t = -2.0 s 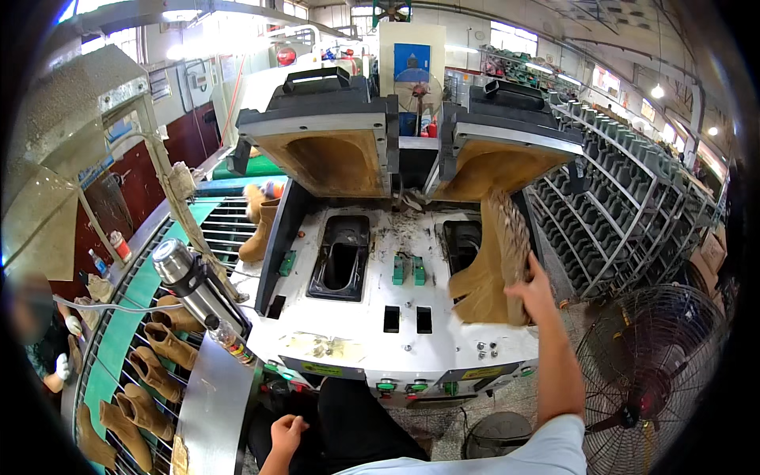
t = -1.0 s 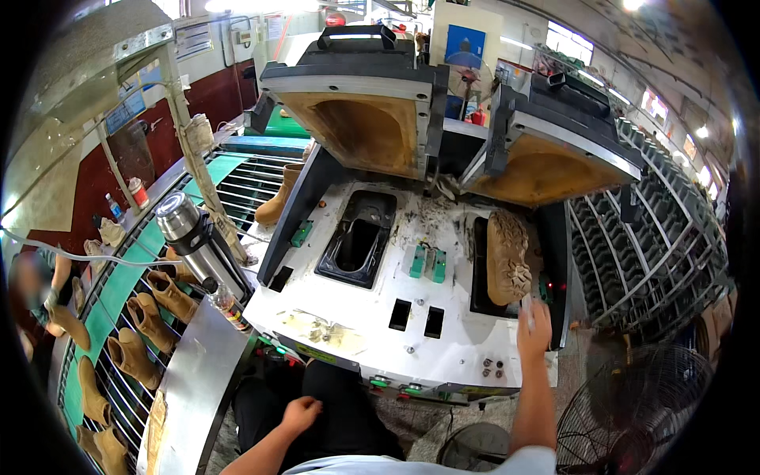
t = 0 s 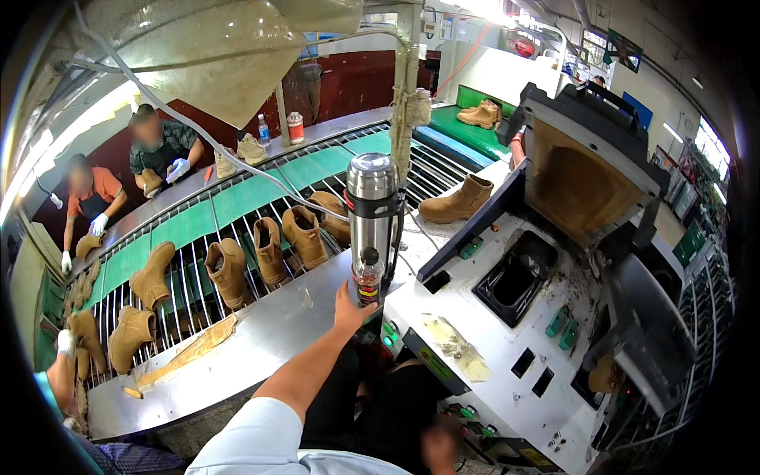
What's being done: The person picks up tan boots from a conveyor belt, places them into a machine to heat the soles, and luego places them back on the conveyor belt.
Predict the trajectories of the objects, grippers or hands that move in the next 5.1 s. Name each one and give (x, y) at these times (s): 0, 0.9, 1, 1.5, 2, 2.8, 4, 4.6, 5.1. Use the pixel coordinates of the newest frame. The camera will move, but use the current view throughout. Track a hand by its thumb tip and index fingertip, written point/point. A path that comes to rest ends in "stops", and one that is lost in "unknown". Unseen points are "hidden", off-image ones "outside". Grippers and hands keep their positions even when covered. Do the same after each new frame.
steel thermos flask: (373, 220) (373, 220) (373, 220) (373, 220) (380, 207) (403, 209) stops
small plastic bottle with black cap: (369, 279) (361, 267) (361, 269) (359, 273) (359, 273) (359, 273) (359, 273) (372, 263) (361, 264)
grey flexible hose: (220, 148) (220, 148) (220, 148) (225, 119) (274, 81) (255, 69) (206, 81) (228, 104) (228, 104)
left hand: (372, 306)/(345, 281) (375, 294)/(360, 272) (373, 293)/(357, 266) (349, 165)/(357, 176) (410, 135)/(409, 150) (410, 138)/(412, 146) (379, 193)/(372, 183) (379, 284)/(366, 265) (204, 304)/(200, 303)
right hand: (427, 434)/(431, 430) (422, 429)/(425, 429) (423, 428)/(426, 428) (398, 382)/(402, 378) (374, 237)/(414, 220) (387, 232)/(419, 232) (389, 314)/(406, 301) (412, 411)/(421, 400) (411, 405)/(422, 391)

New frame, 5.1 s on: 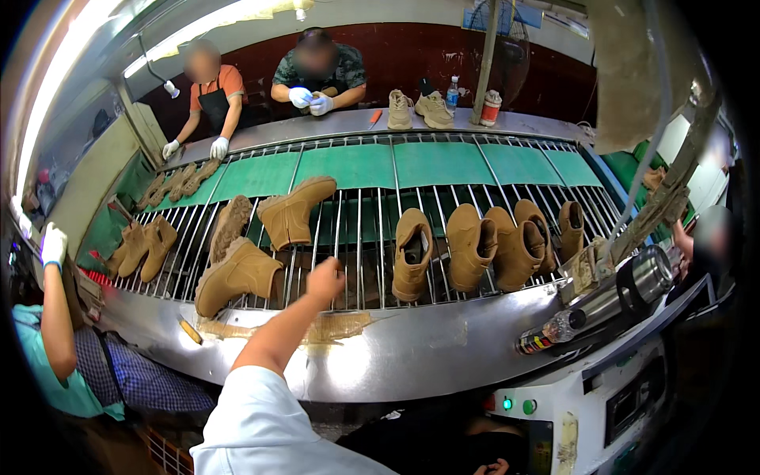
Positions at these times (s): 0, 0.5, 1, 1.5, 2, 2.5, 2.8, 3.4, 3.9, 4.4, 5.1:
tan suede boot: (293, 214) (293, 207) (329, 241) outside outside (668, 407) (649, 400) (652, 398) (652, 398) hidden hidden
left hand: (342, 274)/(337, 270) (304, 235)/(303, 227) (316, 225)/(308, 228) (429, 467)/(433, 454) outside/(516, 473) (420, 368)/(411, 372) (417, 371)/(409, 376) (439, 361)/(436, 354) (467, 388)/(468, 395) (437, 409)/(437, 412) outside/(518, 470)
right hand: (483, 467)/(500, 460) (480, 461)/(493, 454) (463, 424)/(478, 413) (484, 474)/(446, 454) outside unknown

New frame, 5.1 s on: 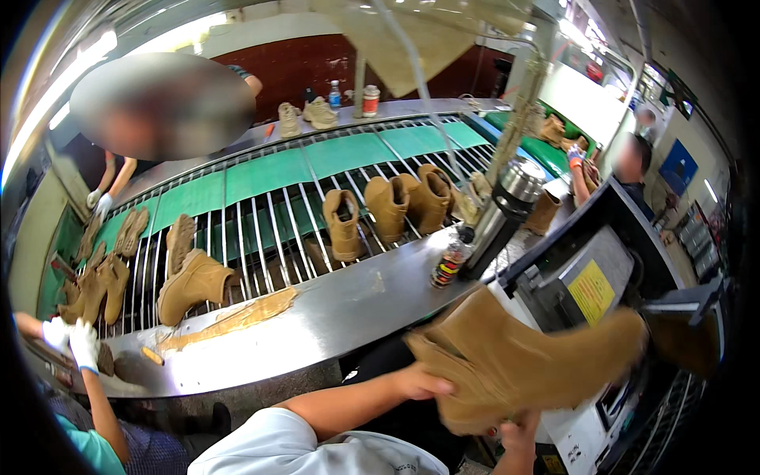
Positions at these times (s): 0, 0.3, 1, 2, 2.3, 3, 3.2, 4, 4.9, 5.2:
tan suede boot: (517, 362) (292, 265) (305, 238) stops
tan suede boot: (194, 285) (194, 285) (193, 281) (435, 429) (492, 437) (653, 381) (639, 380) stops
left hand: (440, 389)/(466, 361) (269, 295)/(282, 282) (245, 287)/(233, 277) (385, 430)/(394, 427) (475, 457)/(481, 450) (389, 383)/(379, 385) (389, 386)/(378, 389) (499, 441)/(498, 442) (489, 423)/(489, 423) (416, 308)/(403, 288)
right hand: (508, 423)/(524, 388) (442, 381)/(451, 369) (463, 402)/(463, 400) (446, 397)/(409, 398) (481, 442)/(452, 428) (654, 374)/(677, 364) (636, 370)/(659, 366) outside outside (479, 440)/(468, 446)

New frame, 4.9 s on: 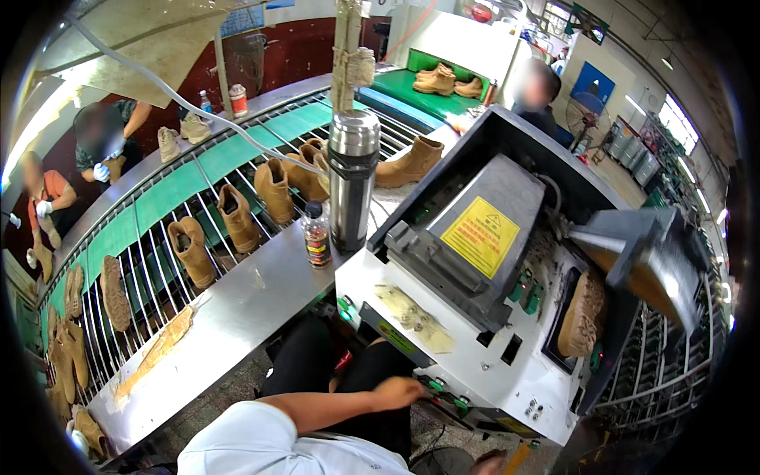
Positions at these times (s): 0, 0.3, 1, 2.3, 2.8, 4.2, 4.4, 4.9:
tan suede boot: hidden hidden (480, 227) (280, 304) (151, 298) (179, 259) stops
tan suede boot: (115, 292) (115, 292) (115, 292) (115, 292) (115, 292) (106, 300) (141, 354) (285, 390)
left hand: (419, 392)/(421, 391) (305, 291)/(288, 275) (318, 275)/(308, 260) (246, 324)/(267, 305) (152, 314)/(147, 303) (100, 305)/(99, 315) (127, 350)/(123, 342) (192, 381)/(212, 361)
right hand: (507, 446)/(496, 450) (430, 406)/(421, 414) (437, 346)/(444, 341) (289, 359)/(313, 320) (320, 411)/(322, 397) (262, 380)/(259, 357) (202, 385)/(186, 339) (326, 408)/(308, 361)

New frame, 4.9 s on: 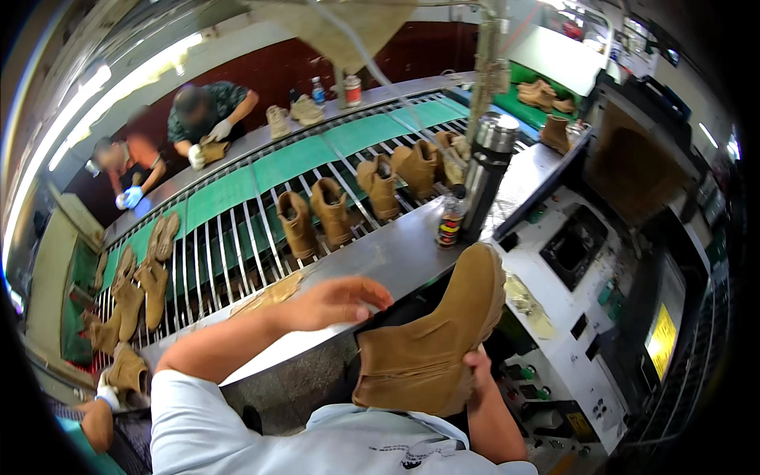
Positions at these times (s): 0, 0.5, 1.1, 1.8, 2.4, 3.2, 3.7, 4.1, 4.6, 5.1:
tan suede boot: hidden hidden hidden hidden (656, 324) (660, 328) (647, 395) (403, 292) (260, 252) (273, 241)
tan suede boot: (433, 338) (497, 344) (585, 280) (591, 247) (588, 240) hidden hidden hidden hidden hidden
left hand: (366, 315)/(387, 300) (460, 363)/(504, 328) (377, 300)/(376, 304) (361, 303)/(357, 309) (391, 295)/(388, 289) (417, 337)/(418, 339) (439, 339)/(441, 341) (338, 336)/(377, 305) (269, 260)/(259, 253) (249, 252)/(247, 244)
right hand: (472, 353)/(449, 320) (532, 353)/(485, 332) (588, 301)/(626, 271) (594, 226)/(621, 228) (611, 310)/(619, 306) (657, 329)/(682, 317) (619, 402)/(633, 399) (449, 370)/(447, 321) (359, 328)/(361, 323) (310, 292)/(317, 292)

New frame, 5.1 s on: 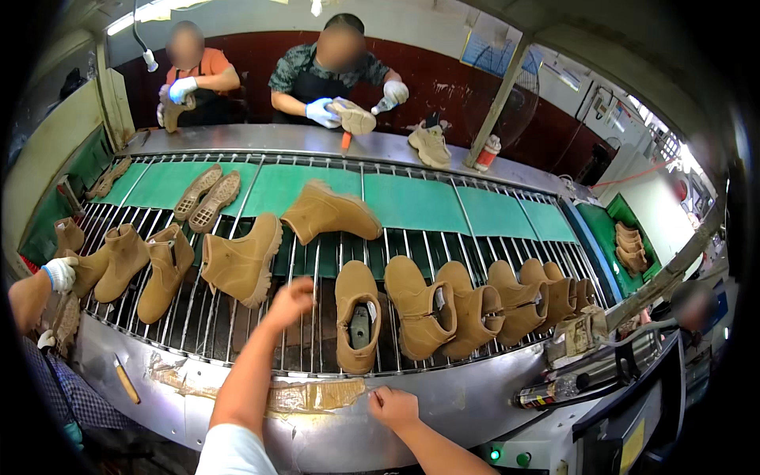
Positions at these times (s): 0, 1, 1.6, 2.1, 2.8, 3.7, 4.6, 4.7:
tan suede boot: (330, 214) (338, 326) hidden hidden hidden hidden hidden hidden
left hand: (315, 305)/(316, 289) (232, 253)/(254, 271) unknown
right hand: (373, 395)/(381, 399) (348, 411)/(373, 379) unknown

